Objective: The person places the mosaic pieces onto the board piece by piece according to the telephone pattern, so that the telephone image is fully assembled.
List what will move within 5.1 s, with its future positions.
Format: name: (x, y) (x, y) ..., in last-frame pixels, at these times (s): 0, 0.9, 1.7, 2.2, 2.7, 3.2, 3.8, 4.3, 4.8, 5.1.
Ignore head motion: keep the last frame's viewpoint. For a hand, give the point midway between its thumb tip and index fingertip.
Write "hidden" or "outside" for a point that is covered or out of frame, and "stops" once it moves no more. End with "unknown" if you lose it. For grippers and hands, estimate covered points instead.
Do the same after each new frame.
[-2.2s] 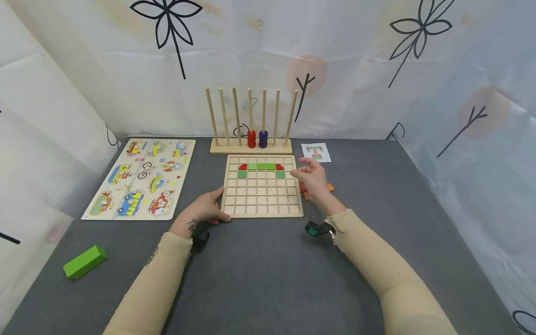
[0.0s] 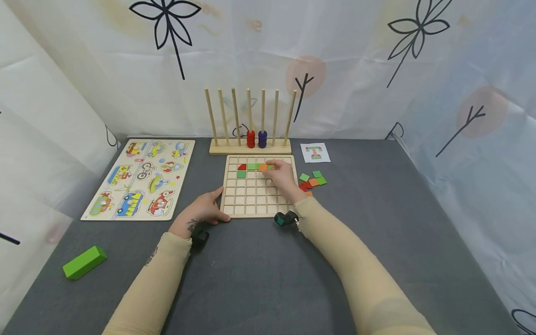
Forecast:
orange square tile: (309, 194) (309, 194) (309, 194) (308, 196) (293, 183) (263, 180) stops
right hand: (262, 167) (259, 170) (307, 192) (309, 198) (291, 184) (261, 180) (260, 180) (282, 170) (272, 182) (265, 185)

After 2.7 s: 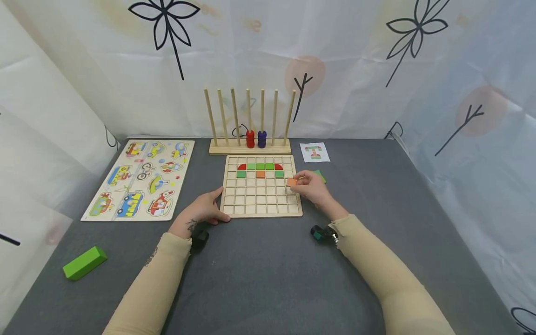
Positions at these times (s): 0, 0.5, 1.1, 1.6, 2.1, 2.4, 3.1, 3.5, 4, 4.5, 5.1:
orange square tile: (292, 182) (262, 180) stops
orange square tile: (313, 182) (313, 182) (313, 182) (313, 182) (313, 182) (313, 182) (313, 182) (315, 180) (283, 178) (263, 185) (260, 190)
right hand: (290, 184) (261, 179) (260, 180) (282, 170) (272, 182) (265, 185) (312, 181) (313, 181) (280, 179) (260, 186) (257, 189)

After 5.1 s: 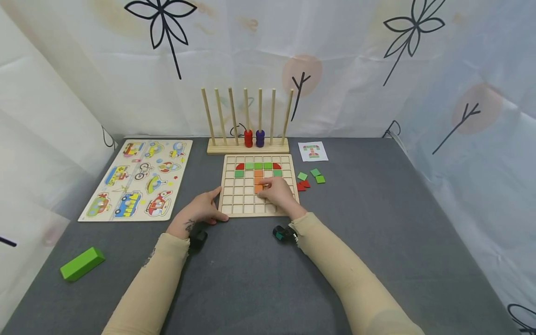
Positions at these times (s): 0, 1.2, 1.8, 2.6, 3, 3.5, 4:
red quarter-circle tile: (306, 184) (306, 185) (293, 182) (275, 178) (270, 187) stops
right hand: (256, 188) (306, 188) (315, 183) (277, 178) (272, 188) (271, 191) (273, 177)

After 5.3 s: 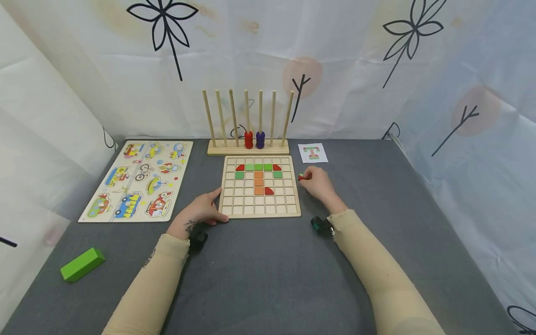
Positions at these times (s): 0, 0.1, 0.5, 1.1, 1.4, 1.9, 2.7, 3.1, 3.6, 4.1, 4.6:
red quarter-circle tile: (301, 178) (297, 172) (257, 176) (248, 191) stops
green square tile: (320, 181) (320, 181) (320, 181) (320, 181) (320, 181) (320, 181) (320, 181) (319, 183) (303, 175) (275, 187) (270, 197)
right hand: (301, 181) (295, 175) (257, 175) (247, 190) (247, 191) (270, 176) (323, 179) (322, 184) (304, 177) (274, 189) (270, 199)

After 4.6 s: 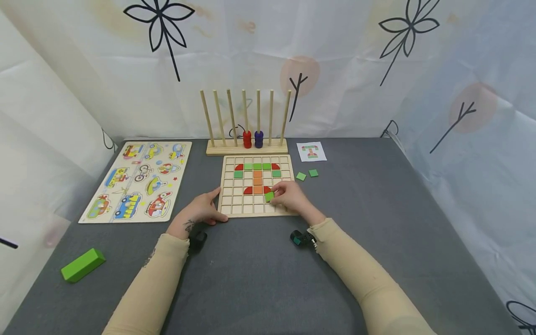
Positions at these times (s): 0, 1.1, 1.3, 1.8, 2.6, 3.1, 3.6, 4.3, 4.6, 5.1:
green square tile: (313, 173) (313, 173) (313, 173) (313, 171) (271, 178) (259, 195) stops
green square tile: (301, 176) (301, 176) (301, 176) (301, 176) (301, 176) (301, 176) (301, 176) (301, 176) (300, 176) (296, 163)
right hand: (269, 198) (305, 169) (311, 171) (313, 172) (270, 180) (257, 195) (255, 197) (302, 175) (302, 177) (294, 165)

